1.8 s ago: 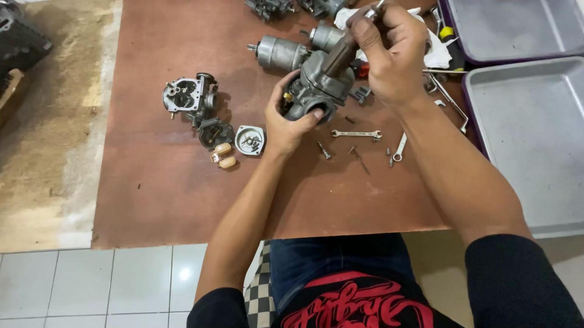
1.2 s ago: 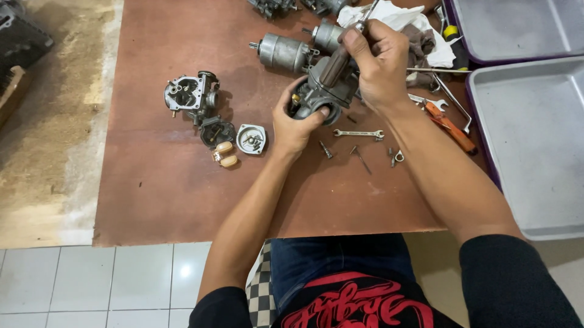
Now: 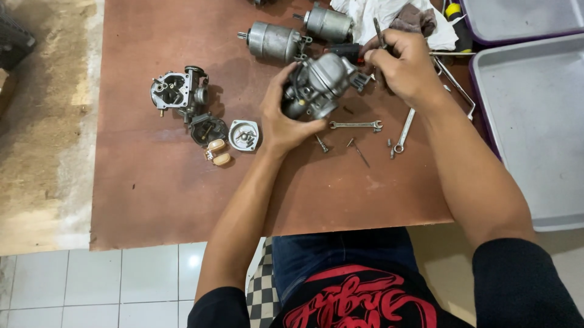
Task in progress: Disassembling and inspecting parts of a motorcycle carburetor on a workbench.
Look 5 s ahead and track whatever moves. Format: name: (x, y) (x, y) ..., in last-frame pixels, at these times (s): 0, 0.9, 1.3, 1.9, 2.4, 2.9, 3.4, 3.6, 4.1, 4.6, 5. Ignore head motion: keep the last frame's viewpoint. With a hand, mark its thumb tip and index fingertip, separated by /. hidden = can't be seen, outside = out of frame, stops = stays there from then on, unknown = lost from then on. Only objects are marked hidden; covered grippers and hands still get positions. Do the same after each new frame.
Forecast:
assembled gray metal carburetor: (318, 87) (320, 86) (331, 87) (325, 85) (289, 77) (298, 83) (298, 84) (298, 84) (299, 85) (305, 85) (306, 91)
brown-handled screwdriver: (381, 41) (352, 106) (354, 105) (356, 103) (359, 102) (366, 88) (365, 102) (365, 102) (358, 91) stops
left hand: (329, 117)/(293, 64) (330, 113)/(293, 68) (323, 109)/(318, 83) (327, 114)/(302, 77) (307, 102)/(259, 64) (318, 115)/(271, 67) (319, 112)/(267, 67) (317, 111)/(265, 67) (321, 113)/(269, 67) (324, 116)/(277, 68) (317, 120)/(294, 67)
right hand: (371, 56)/(363, 55) (359, 112)/(352, 99) (359, 108)/(371, 100) (355, 111)/(359, 91) (343, 75)/(347, 70) (330, 83)/(333, 76) (330, 87)/(326, 84) (329, 86)/(326, 82) (334, 82)/(332, 83) (337, 91)/(341, 83) (340, 97)/(343, 94)

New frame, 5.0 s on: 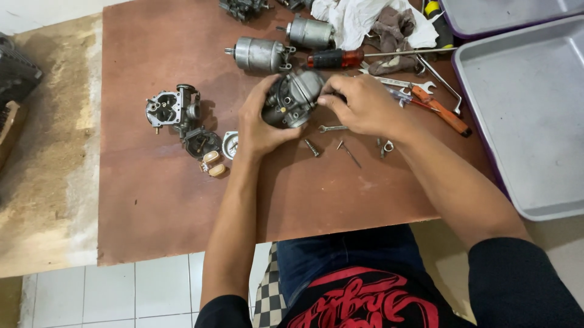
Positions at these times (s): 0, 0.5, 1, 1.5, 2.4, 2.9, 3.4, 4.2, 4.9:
assembled gray metal carburetor: (293, 98) (293, 102) (291, 102) (290, 102) (290, 105) (287, 103) (289, 105) (290, 105) (289, 122)
brown-handled screwdriver: (339, 97) (347, 97) (370, 91) (367, 98) (361, 86) (358, 89) (360, 84) (361, 88) (348, 123)
left hand: (307, 125)/(279, 77) (301, 131)/(284, 79) (300, 133)/(283, 80) (294, 130)/(281, 80) (294, 132)/(282, 83) (291, 130)/(278, 80) (294, 132)/(280, 82) (293, 135)/(282, 84) (294, 138)/(287, 97)
right hand: (325, 101)/(327, 98) (336, 98)/(335, 96) (373, 97)/(372, 91) (370, 110)/(363, 91) (370, 89)/(372, 66) (369, 85)/(367, 84) (365, 88)/(367, 74) (364, 88)/(366, 83) (345, 123)/(350, 110)

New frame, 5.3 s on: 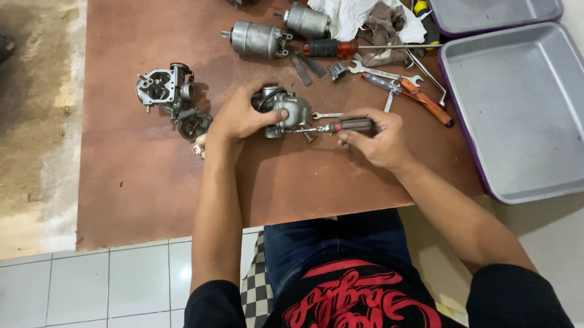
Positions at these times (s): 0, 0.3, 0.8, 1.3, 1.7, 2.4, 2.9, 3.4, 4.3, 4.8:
brown-handled screwdriver: (337, 127) (334, 136) (326, 143) (323, 130) (317, 129) (324, 142) (324, 147) (332, 150) stops
left hand: (284, 118)/(278, 86) (285, 118)/(278, 88) (282, 119)/(277, 92) (284, 117)/(275, 91) (281, 124)/(272, 96) (287, 129)/(273, 96) (286, 137)/(272, 105) (286, 138)/(272, 105) (289, 136)/(274, 105) (287, 133)/(274, 102)
right hand: (338, 133)/(341, 117) (331, 141)/(335, 130) (338, 154)/(332, 145) (334, 140)/(333, 136) (325, 133)/(326, 138) (330, 147)/(328, 148) (329, 153)/(325, 145) (331, 153)/(331, 145) (324, 150)/(328, 142) (330, 153)/(333, 144)

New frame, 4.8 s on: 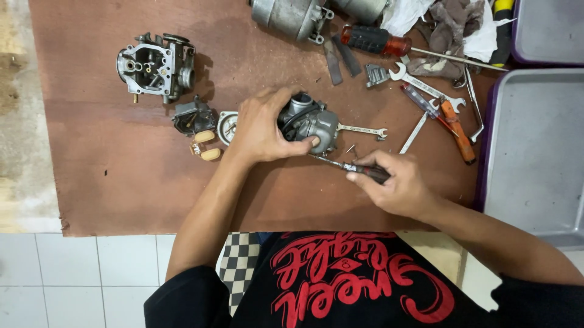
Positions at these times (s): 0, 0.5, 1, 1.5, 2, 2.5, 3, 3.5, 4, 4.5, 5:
assembled gray metal carburetor: (308, 123) (307, 122) (307, 120) (307, 117) (307, 116) (312, 112) stops
brown-handled screwdriver: (358, 169) (354, 168) (349, 165) (350, 159) (353, 155) (361, 141) (351, 151) (357, 153) stops
left hand: (311, 145)/(302, 93) (310, 143)/(303, 93) (312, 140)/(302, 90) (311, 134)/(303, 85) (318, 131)/(304, 82) (323, 121)/(298, 83) (324, 122)/(297, 79) stops
right hand: (352, 176)/(359, 166) (353, 173)/(353, 173) (353, 174)/(355, 167) (356, 172)/(352, 158) (353, 162)/(353, 156) (358, 141)/(363, 136) (330, 146)/(336, 141) stops

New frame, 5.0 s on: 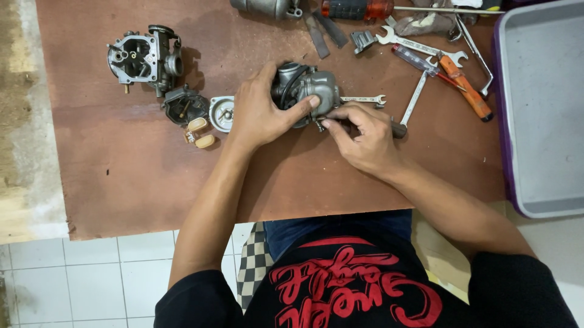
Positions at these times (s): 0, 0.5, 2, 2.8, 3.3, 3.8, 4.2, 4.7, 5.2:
brown-handled screwdriver: (360, 124) (361, 125) (380, 109) (375, 117) (375, 117) (375, 117) (376, 112) (376, 104) (375, 106)
right hand: (327, 122)/(331, 118) (328, 124)/(330, 117) (379, 117)/(383, 103) (375, 127)/(373, 112) (375, 125)/(373, 111) (375, 125)/(374, 110) (379, 120)/(382, 109) (373, 111)/(385, 87) (384, 106)/(392, 97)

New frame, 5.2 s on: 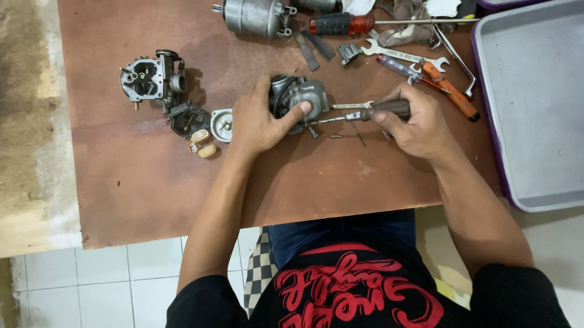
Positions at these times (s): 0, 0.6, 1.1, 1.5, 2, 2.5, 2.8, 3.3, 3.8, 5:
assembled gray metal carburetor: (298, 102) (297, 102) (297, 102) (299, 97) (308, 100) (310, 96) (305, 93) stops
brown-handled screwdriver: (367, 114) (364, 116) (363, 118) (378, 92) (348, 87) (345, 77) (343, 75) (329, 70) (331, 70) (322, 69)
left hand: (310, 105)/(280, 81) (309, 106)/(277, 86) (308, 107)/(280, 80) (310, 105)/(277, 82) (321, 113)/(281, 83) (323, 109)/(282, 81) (314, 98)/(273, 78) (315, 95)/(277, 73) (315, 95)/(278, 73) (310, 97)/(277, 73)
right hand: (375, 113)/(383, 105) (368, 127)/(379, 103) (365, 128)/(379, 109) (376, 103)/(393, 88) (346, 96)/(359, 80) (346, 86)/(350, 71) (350, 79)/(351, 66) (336, 96)/(336, 77) (335, 96)/(336, 78) (267, 42)/outside

